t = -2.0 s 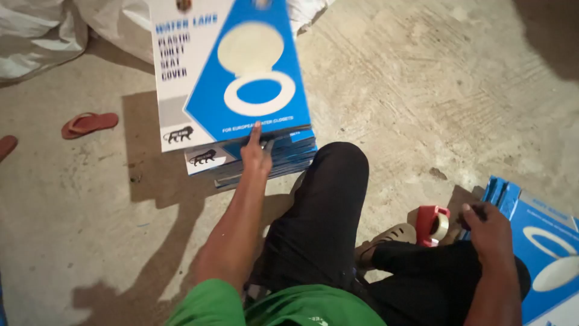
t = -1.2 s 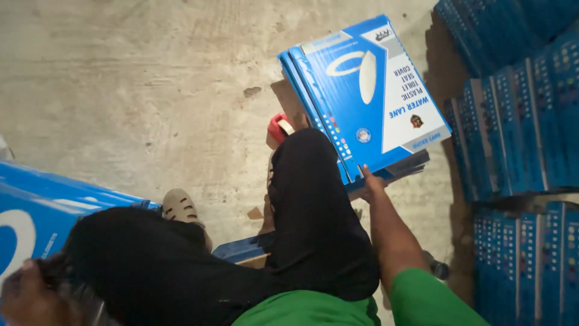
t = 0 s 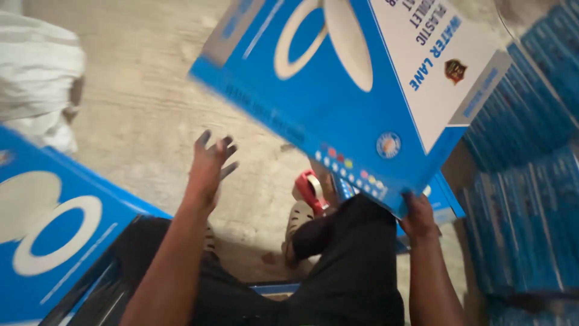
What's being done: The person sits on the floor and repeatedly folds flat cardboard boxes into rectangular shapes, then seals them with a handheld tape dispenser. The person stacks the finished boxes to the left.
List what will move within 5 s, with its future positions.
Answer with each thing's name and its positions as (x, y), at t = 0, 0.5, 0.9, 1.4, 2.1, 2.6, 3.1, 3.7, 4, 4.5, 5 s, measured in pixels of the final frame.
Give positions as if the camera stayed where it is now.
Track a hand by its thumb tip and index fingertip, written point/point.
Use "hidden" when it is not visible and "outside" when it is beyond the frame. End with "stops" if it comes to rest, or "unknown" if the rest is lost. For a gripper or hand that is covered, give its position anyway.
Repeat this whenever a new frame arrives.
blue and white toilet seat cover box: (357, 68) (283, 84) (220, 164) (234, 172) (231, 137) (234, 133) (232, 135) (225, 150) (232, 147) (239, 140) (265, 129)
left hand: (219, 144)/(211, 132) (323, 197)/(306, 159) (317, 196)/(321, 160) (204, 141)/(164, 135) (205, 136)/(164, 135) (207, 137)/(163, 137) (207, 137)/(160, 136) (217, 142)/(147, 132) (225, 145)/(151, 132) (232, 147)/(183, 130) (238, 151)/(214, 125)
right hand: (411, 194)/(406, 187) (354, 167)/(346, 129) (319, 148)/(313, 126) (332, 124)/(327, 104) (261, 145)/(256, 109) (264, 141)/(254, 111) (258, 138)/(254, 113) (256, 135)/(260, 124) (257, 137)/(259, 124) (260, 127)/(262, 124) (257, 131)/(258, 124)

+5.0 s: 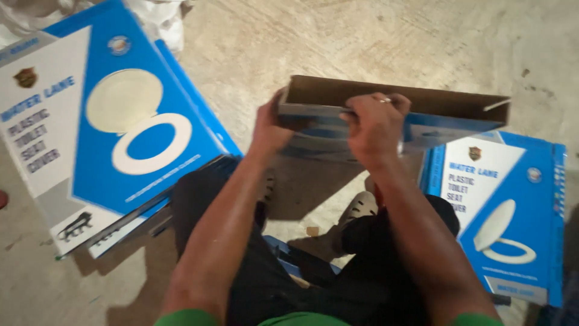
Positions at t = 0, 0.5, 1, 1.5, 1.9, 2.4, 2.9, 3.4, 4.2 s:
blue and white toilet seat cover box: (375, 122) (347, 124) (340, 126) (338, 123) (343, 124) (346, 131) (350, 125) (351, 122) (355, 133)
left hand: (313, 123)/(298, 87) (281, 123)/(273, 104) (268, 121)/(265, 103) (272, 107)/(242, 77) (277, 103)/(257, 72) (279, 95)/(267, 80) (280, 87)/(252, 74) (281, 87)/(268, 43) (295, 97)/(306, 93)
right hand: (342, 110)/(347, 103) (441, 140)/(456, 103) (426, 135)/(437, 113) (420, 126)/(453, 106) (427, 120)/(455, 97) (450, 115)/(445, 111) (438, 107)/(465, 98) (426, 105)/(446, 95) (404, 133)/(408, 113)

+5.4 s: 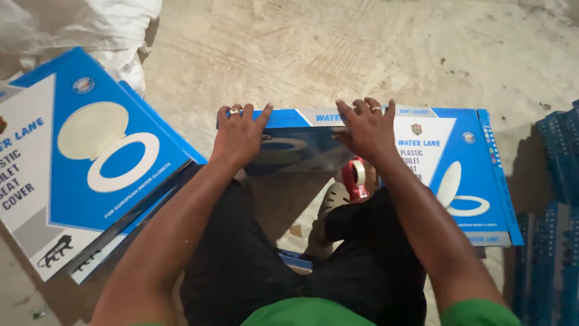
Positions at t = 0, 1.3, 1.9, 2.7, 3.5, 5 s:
blue and white toilet seat cover box: (306, 138) (307, 131) (310, 120) (321, 124) (319, 124) (302, 131)
left hand: (269, 135)/(270, 102) (317, 126)/(336, 103) (306, 118)/(322, 93) (309, 121)/(322, 101) (306, 120)/(321, 99) (325, 131)/(341, 112)
right hand: (335, 136)/(341, 101) (370, 122)/(393, 75) (365, 203)/(383, 191) (368, 184)/(369, 185) (373, 181)/(373, 187) (376, 124)/(373, 127)

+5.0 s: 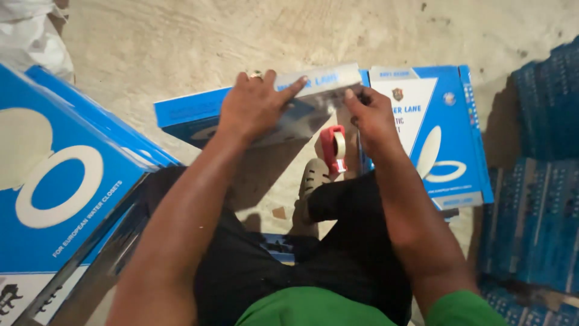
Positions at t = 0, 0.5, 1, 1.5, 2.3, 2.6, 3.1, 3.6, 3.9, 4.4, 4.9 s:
blue and white toilet seat cover box: (262, 109) (260, 112) (263, 108) (261, 110) (256, 113) (277, 108) (276, 87) (278, 92) (280, 92) (276, 97) (265, 102)
left hand: (289, 106)/(305, 82) (286, 105)/(302, 82) (278, 100)/(307, 83) (285, 108)/(303, 83) (283, 108)/(296, 79) (248, 122)/(257, 81) (223, 109)/(223, 80) (211, 116)/(214, 92) (219, 116)/(221, 91) (217, 116)/(223, 92) (207, 120)/(213, 95)
right hand: (347, 93)/(344, 97) (334, 84)/(332, 91) (336, 98)/(368, 71) (330, 92)/(349, 65) (322, 103)/(330, 65) (342, 88)/(343, 52) (356, 150)/(361, 146) (343, 162)/(346, 161) (348, 157)/(349, 159) (353, 158)/(357, 163) (354, 170)/(356, 171)

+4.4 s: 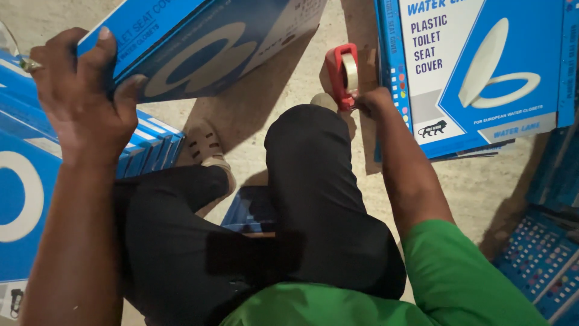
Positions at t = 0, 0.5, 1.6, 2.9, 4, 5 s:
blue and white toilet seat cover box: (208, 41) (196, 49) (209, 26) (203, 35) (214, 52) (225, 54)
left hand: (126, 85)/(109, 50) (115, 92)/(97, 58) (163, 72)/(133, 36) (171, 75)/(135, 53) (171, 87)/(124, 40) (201, 32)/outside
right hand: (352, 95)/(358, 100) (354, 111)/(357, 111) (187, 41)/(194, 48) (181, 64)/outside (303, 30)/(305, 9) (340, 92)/(348, 86)

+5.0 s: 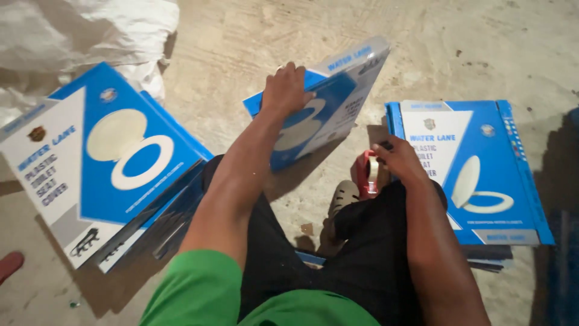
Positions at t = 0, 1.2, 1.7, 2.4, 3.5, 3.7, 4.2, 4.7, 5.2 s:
blue and white toilet seat cover box: (318, 109) (86, 124) (114, 146) stops
blue and white toilet seat cover box: (466, 170) (466, 170) (441, 162) (473, 147) (347, 71) (320, 79) (312, 120) (300, 119) (300, 117)
left hand: (312, 96)/(300, 70) (136, 180)/(161, 184) (205, 151)/(197, 154) (216, 147)/(204, 149) (314, 168)/(297, 152) (262, 119)/(217, 99) (240, 109)/(234, 106) (231, 110)/(221, 102) (230, 112)/(222, 103)
right hand: (375, 147)/(380, 147) (410, 143)/(411, 143) (407, 220)/(443, 215) (479, 221)/(487, 213) (394, 85)/(402, 70) (321, 75)/(317, 59) (306, 110)/(297, 86) (309, 116)/(296, 101) (302, 117)/(298, 102)

